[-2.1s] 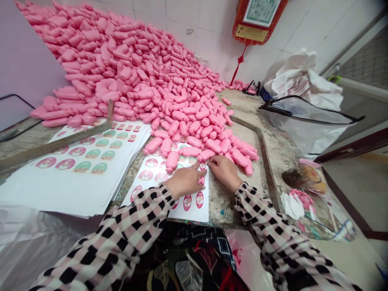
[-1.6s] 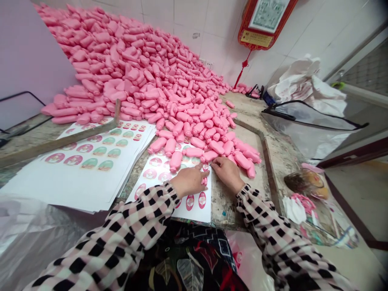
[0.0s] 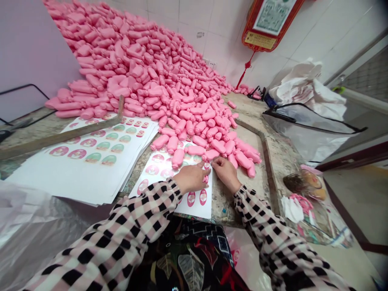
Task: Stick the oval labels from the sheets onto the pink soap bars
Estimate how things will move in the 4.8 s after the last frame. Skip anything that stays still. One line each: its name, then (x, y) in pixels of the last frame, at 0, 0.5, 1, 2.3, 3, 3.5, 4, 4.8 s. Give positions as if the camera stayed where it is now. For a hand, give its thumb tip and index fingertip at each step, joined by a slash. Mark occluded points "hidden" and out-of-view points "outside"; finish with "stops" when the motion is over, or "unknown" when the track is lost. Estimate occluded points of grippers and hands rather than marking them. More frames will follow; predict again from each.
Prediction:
pink soap bar: (206, 179) (206, 180) (206, 180) (184, 182) (183, 184) (192, 189) (230, 209) hidden
pink oval label: (207, 165) (207, 165) (207, 165) (186, 181) (185, 184) (193, 189) (229, 213) hidden
left hand: (208, 187)/(210, 172) (209, 187)/(211, 171) (210, 188)/(213, 171) (179, 159)/(198, 166) (179, 161)/(198, 167) (192, 172)/(202, 174) (219, 227)/(216, 189) (216, 222)/(219, 205)
right hand: (214, 163)/(214, 167) (209, 163)/(214, 166) (209, 162)/(213, 164) (192, 182)/(197, 184) (194, 182)/(199, 182) (196, 179)/(196, 184) (233, 207)/(230, 201) (218, 166)/(212, 159)

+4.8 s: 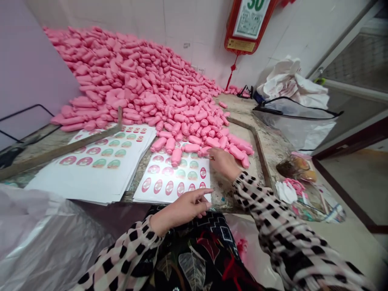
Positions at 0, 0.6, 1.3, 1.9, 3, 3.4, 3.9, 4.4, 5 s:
pink soap bar: (205, 151) (198, 178) (202, 188) (203, 190) (205, 188) (202, 185) (186, 178) (187, 179) (188, 181)
pink oval label: (203, 173) (203, 173) (203, 173) (203, 173) (203, 173) (207, 166) (187, 177) (185, 179) (187, 182)
left hand: (213, 204)/(216, 192) (194, 174)/(195, 168) (204, 194)/(206, 183) (205, 195)/(206, 182) (207, 198)/(209, 183) (208, 190)/(208, 176) (175, 160)/(194, 166) (176, 160)/(195, 164) (179, 163)/(196, 168)
right hand: (213, 159)/(207, 154) (199, 173)/(198, 164) (211, 169)/(211, 170) (211, 170)/(210, 171) (206, 170)/(210, 173) (210, 163)/(216, 167) (192, 176)/(196, 179) (189, 177)/(194, 181) (193, 179)/(198, 178)

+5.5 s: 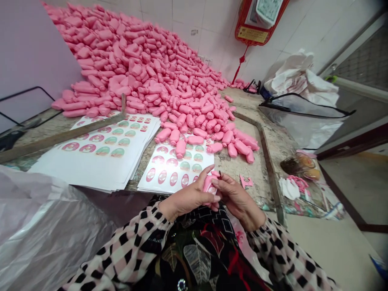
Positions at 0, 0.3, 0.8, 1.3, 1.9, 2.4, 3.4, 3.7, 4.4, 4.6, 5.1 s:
pink soap bar: (211, 186) (249, 215) hidden hidden hidden hidden hidden hidden hidden hidden hidden
pink soap bar: (215, 148) (215, 148) (215, 148) (213, 149) (203, 192) (207, 203) stops
pink oval label: (212, 188) (250, 221) hidden hidden hidden hidden hidden hidden hidden hidden hidden
left hand: (222, 199)/(213, 168) (222, 213)/(226, 187) (223, 212)/(226, 195) (209, 185)/(208, 172) (207, 198)/(206, 191) (203, 207)/(211, 191) (203, 208)/(213, 190) stops
right hand: (214, 182)/(212, 179) (245, 212)/(246, 208) (229, 166)/(226, 161) (212, 153)/(211, 145) (219, 178)/(217, 179) (216, 178)/(216, 180) (215, 184)/(215, 186) (214, 180)/(215, 183) (215, 180)/(215, 182) (214, 180)/(215, 182) (211, 180)/(215, 183)

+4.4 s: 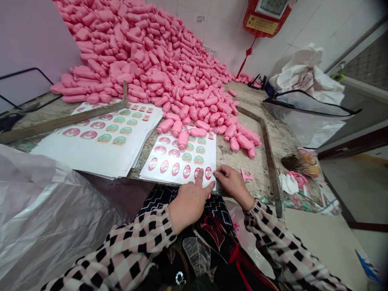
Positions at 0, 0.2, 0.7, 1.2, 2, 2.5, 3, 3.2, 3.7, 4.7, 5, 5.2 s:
pink soap bar: (209, 196) (209, 196) (209, 196) (209, 197) (193, 182) (193, 182) (194, 185) (200, 192) (241, 204) hidden hidden hidden
pink soap bar: (198, 133) (198, 133) (198, 133) (198, 133) (198, 133) (198, 133) (198, 133) (198, 133) (198, 133) (195, 132) (201, 148) (189, 183)
pink oval label: (208, 173) (208, 173) (209, 173) (215, 171) (195, 181) (194, 182) (195, 184) (200, 193) (240, 210) hidden hidden hidden
left hand: (204, 198)/(214, 182) (205, 198)/(214, 182) (204, 198)/(215, 180) (205, 199)/(214, 183) (188, 160)/(203, 164) (186, 160)/(203, 164) (194, 162)/(205, 167) (197, 167)/(208, 174) (219, 207)/(225, 188) (204, 194)/(204, 195) (197, 172)/(193, 160) (196, 169)/(198, 167)
right hand: (216, 172)/(216, 174) (215, 172)/(216, 175) (213, 172)/(216, 175) (220, 169)/(224, 173) (202, 181)/(207, 182) (199, 181)/(203, 184) (201, 184)/(207, 181) (204, 181)/(204, 184) (241, 203)/(241, 201) (200, 139)/(197, 134) (202, 149)/(200, 147) (196, 181)/(192, 175)

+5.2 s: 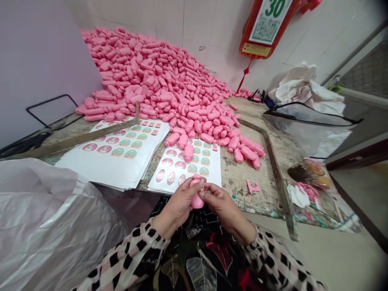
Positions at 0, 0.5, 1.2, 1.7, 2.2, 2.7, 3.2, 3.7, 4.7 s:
pink soap bar: (196, 193) (200, 200) (202, 207) (202, 206) (201, 207) (188, 197) (183, 196) (182, 196) (204, 200)
pink oval label: (204, 185) (204, 185) (204, 185) (204, 185) (204, 185) (211, 177) (188, 195) (185, 196) (204, 201)
left hand: (203, 179)/(204, 177) (201, 207)/(203, 199) (197, 212)/(209, 195) (200, 209)/(210, 192) (197, 210)/(210, 190) (198, 199)/(199, 180) (177, 175)/(193, 176) (177, 175)/(193, 175) (215, 216)/(210, 189)
right hand: (203, 191)/(199, 185) (216, 183)/(214, 184) (212, 184)/(212, 185) (211, 185)/(211, 188) (207, 183)/(212, 187) (214, 176)/(218, 181) (194, 195)/(199, 198) (190, 196)/(194, 198) (210, 196)/(207, 197)

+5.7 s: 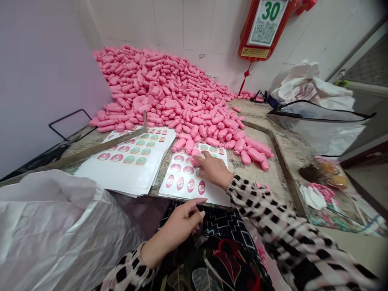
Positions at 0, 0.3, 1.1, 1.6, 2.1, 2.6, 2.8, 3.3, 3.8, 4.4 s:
pink soap bar: (196, 156) (196, 153) (201, 229) (202, 210) stops
left hand: (206, 213)/(207, 202) (198, 212)/(200, 203) (212, 232)/(216, 221) (200, 214)/(206, 197) stops
right hand: (200, 168)/(195, 158) (197, 165)/(194, 157) (211, 212)/(201, 210) (213, 184)/(212, 185) (211, 182)/(212, 183) (210, 185)/(211, 187) (210, 187)/(211, 190) (211, 188)/(211, 191) (211, 186)/(211, 189) (205, 187)/(210, 190)

